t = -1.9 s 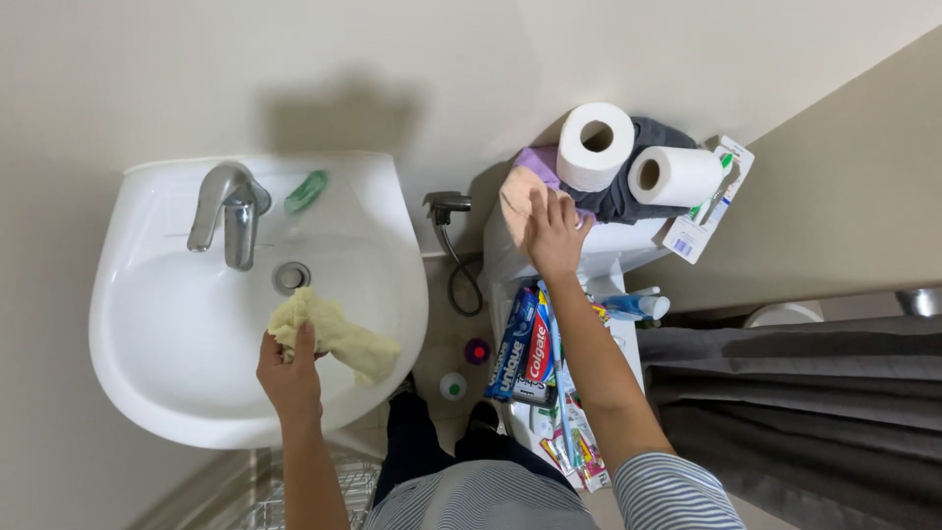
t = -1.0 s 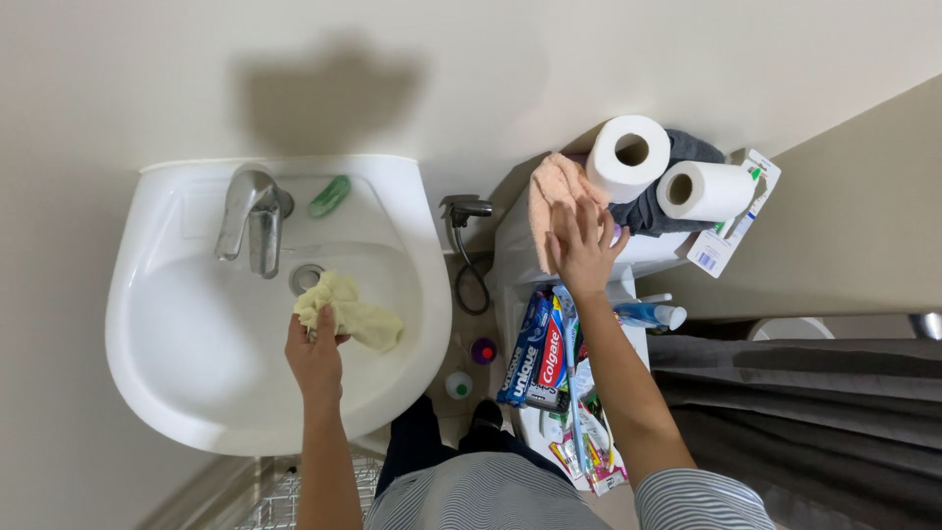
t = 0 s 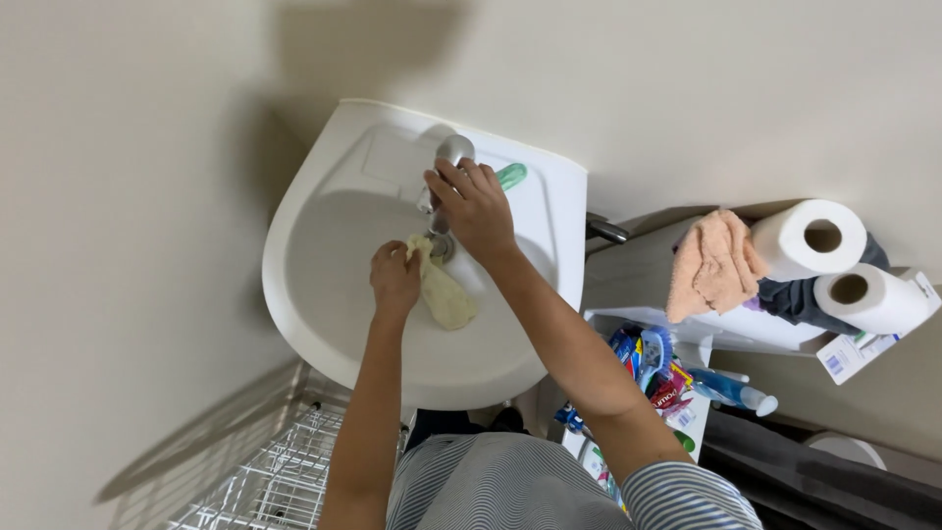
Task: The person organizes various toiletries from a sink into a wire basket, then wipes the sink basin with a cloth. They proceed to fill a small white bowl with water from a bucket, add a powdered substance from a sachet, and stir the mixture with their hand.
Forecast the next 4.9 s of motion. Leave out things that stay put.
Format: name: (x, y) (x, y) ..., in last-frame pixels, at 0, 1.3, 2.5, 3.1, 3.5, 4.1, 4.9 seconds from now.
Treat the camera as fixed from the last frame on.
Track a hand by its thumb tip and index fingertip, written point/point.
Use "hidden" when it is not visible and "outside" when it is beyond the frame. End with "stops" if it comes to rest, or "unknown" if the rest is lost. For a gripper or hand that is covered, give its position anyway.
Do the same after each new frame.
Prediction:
yellow cloth: (440, 287) (417, 291) (445, 313) (434, 280) (449, 286) (443, 303) (442, 282)
chrome faucet lever: (445, 165) (440, 187) stops
left hand: (416, 253)/(407, 249) (367, 262)/(379, 256) (448, 270)/(456, 279) (404, 259)/(416, 265) (434, 254)/(443, 270) (438, 267)/(450, 278) (436, 252)/(445, 255)
right hand: (441, 203)/(431, 174) (438, 272)/(436, 272) (436, 264)/(440, 265) (467, 258)/(454, 255) (461, 264)/(461, 269) (443, 270)/(448, 280) (432, 239)/(427, 217)

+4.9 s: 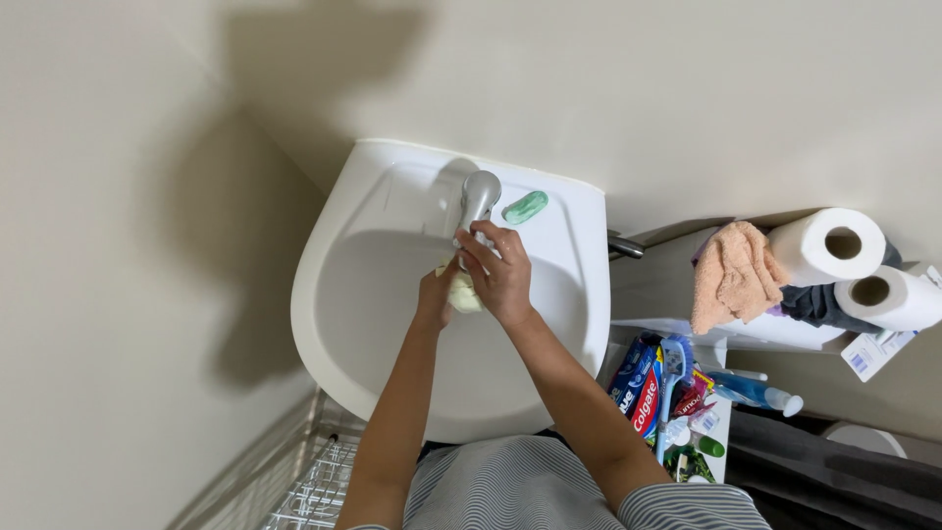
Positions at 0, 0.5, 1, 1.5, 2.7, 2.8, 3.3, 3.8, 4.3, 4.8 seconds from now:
yellow cloth: (462, 290) (480, 301) (481, 320) (494, 314) (517, 354) (542, 374) (612, 459) (577, 465) (605, 496) (629, 494)
left hand: (455, 259)/(463, 261) (481, 279)/(472, 279) (471, 285)/(486, 297) (502, 297)/(493, 298) (473, 320)/(443, 295) (517, 345)/(496, 320) (616, 478)/(597, 452) (574, 482)/(558, 464) (603, 507)/(584, 492) (630, 505)/(612, 492)
right hand: (462, 252)/(458, 231) (500, 288)/(477, 299) (483, 299)/(479, 303) (504, 285)/(478, 297) (539, 337)/(540, 345) (569, 359)/(567, 363) (651, 468)/(624, 446) (634, 525)/(623, 504) outside (744, 481)/(744, 475)

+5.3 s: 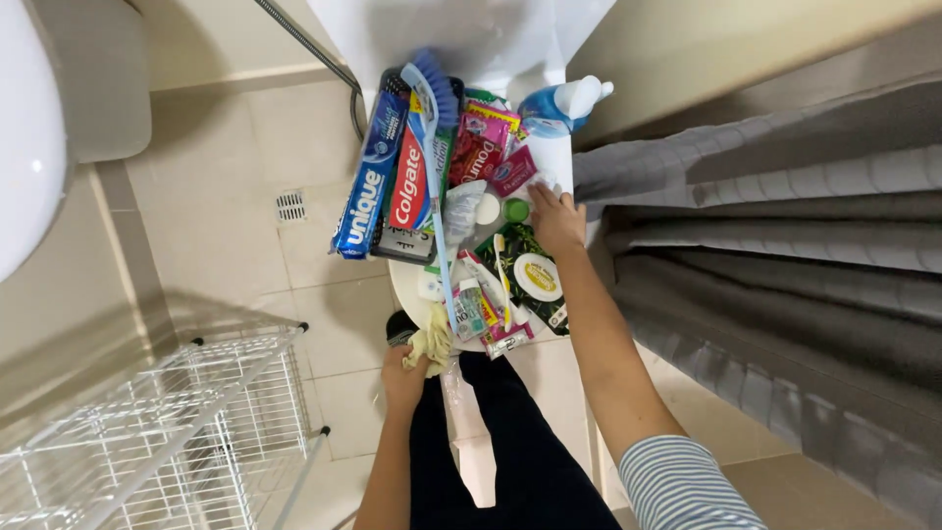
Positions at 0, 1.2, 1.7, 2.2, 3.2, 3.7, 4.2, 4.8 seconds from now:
yellow cloth: (431, 340) (433, 356) (431, 356) (428, 357) (422, 397) outside outside outside
white and green detergent sachet: (543, 185) (555, 195) (544, 190) (556, 201) (561, 326) (566, 463) outside (725, 478)
small pink sachet: (514, 172) (534, 182) (524, 171) (527, 178) (527, 178) (527, 178) (527, 178) hidden
left hand: (425, 356)/(410, 349) (415, 362)/(403, 355) (412, 363)/(399, 355) (410, 365)/(396, 355) (422, 402)/(410, 382) outside outside outside
right hand: (536, 216)/(532, 186) (549, 193)/(554, 198) (536, 199)/(536, 182) (548, 217)/(559, 206) (555, 355)/(560, 338) outside/(598, 525) outside outside

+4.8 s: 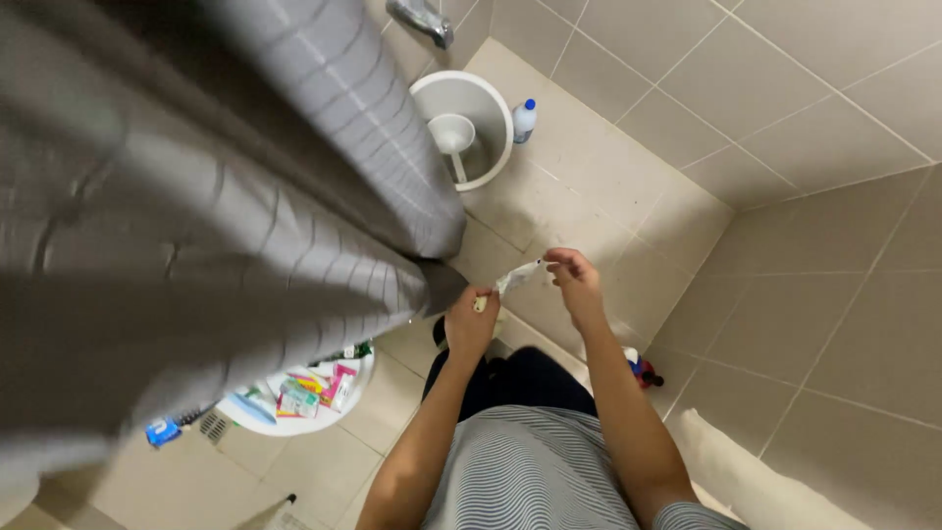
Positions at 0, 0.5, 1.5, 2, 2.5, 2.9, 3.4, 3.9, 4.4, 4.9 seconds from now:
yellow cloth: (484, 309) (475, 296) (453, 268) (435, 249) (433, 254) (432, 261) (433, 276) (420, 291) (295, 291) (194, 412)
white and green detergent sachet: (521, 274) (489, 259) (436, 249) (404, 237) (405, 241) (414, 246) (423, 257) (418, 262) (287, 256) (152, 405)
white plastic water dipper: (450, 134) (450, 134) (450, 134) (460, 184) (459, 193) (441, 199) (417, 196) (441, 206) (380, 181) (219, 283)
left hand: (495, 294)/(487, 291) (474, 277)/(467, 278) (438, 262)/(436, 265) (406, 248)/(398, 245) (405, 256)/(400, 253) (413, 261)/(412, 261) (419, 276)/(418, 277) (408, 283)/(407, 282) (282, 284)/(282, 283) (166, 426)/(170, 429)
right hand: (556, 265)/(550, 255) (546, 237)/(540, 232) (453, 256)/(450, 244) (466, 235)/(473, 228) (483, 232)/(486, 229) (475, 218)/(483, 219) (472, 220)/(480, 232) (506, 232)/(509, 248) (454, 200)/(471, 223) (295, 264)/(320, 274)

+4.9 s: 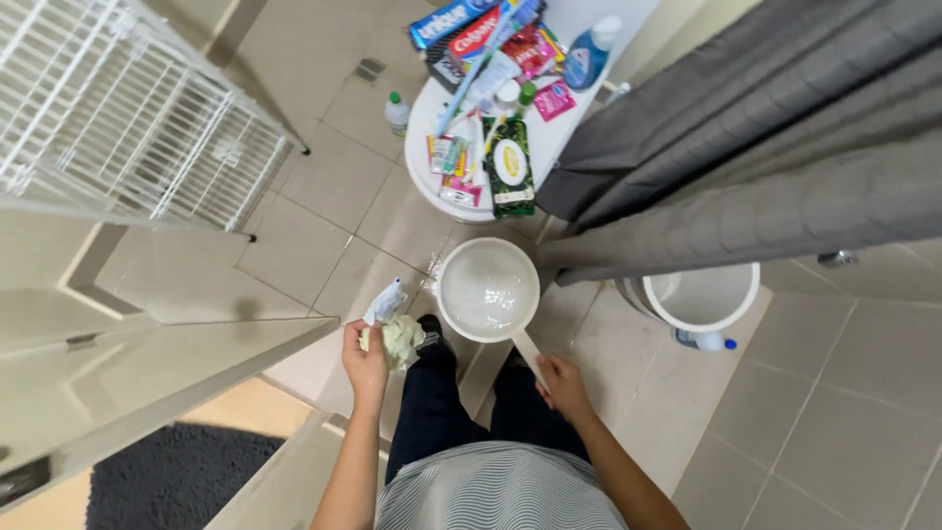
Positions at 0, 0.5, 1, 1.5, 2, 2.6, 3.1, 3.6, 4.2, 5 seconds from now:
yellow cloth: (397, 340) (157, 224) outside outside outside outside outside outside outside outside
white and green detergent sachet: (386, 302) (272, 221) (171, 64) outside outside outside outside outside outside outside
white plastic water dipper: (487, 290) (338, 146) outside outside outside outside outside outside outside outside
left hand: (377, 324)/(374, 326) (269, 243)/(268, 244) (171, 87)/(171, 90) outside outside outside outside outside outside outside
right hand: (539, 358)/(536, 375) (424, 229)/(420, 242) (281, 66)/(298, 74) outside outside outside outside outside outside outside

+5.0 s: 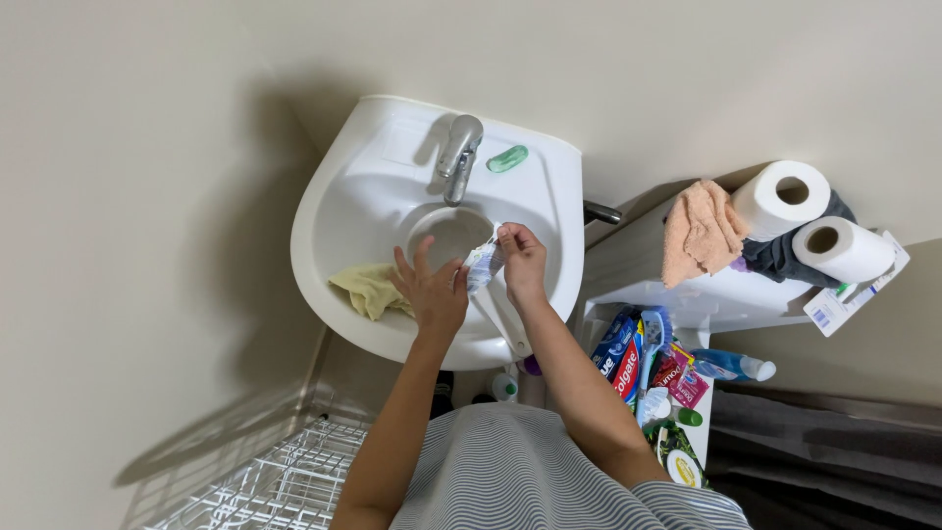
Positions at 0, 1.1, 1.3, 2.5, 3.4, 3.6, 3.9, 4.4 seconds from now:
white and green detergent sachet: (481, 262) (469, 238) (453, 225) (460, 236) stops
left hand: (466, 272)/(463, 268) (443, 253)/(446, 246) (423, 234)/(420, 222) (446, 246)/(441, 247) (453, 251)/(450, 244) (456, 253)/(452, 246) stops
right hand: (502, 229)/(497, 230) (505, 234)/(503, 237) (496, 236)/(498, 225) (466, 255)/(464, 233) (475, 251)/(473, 242) stops

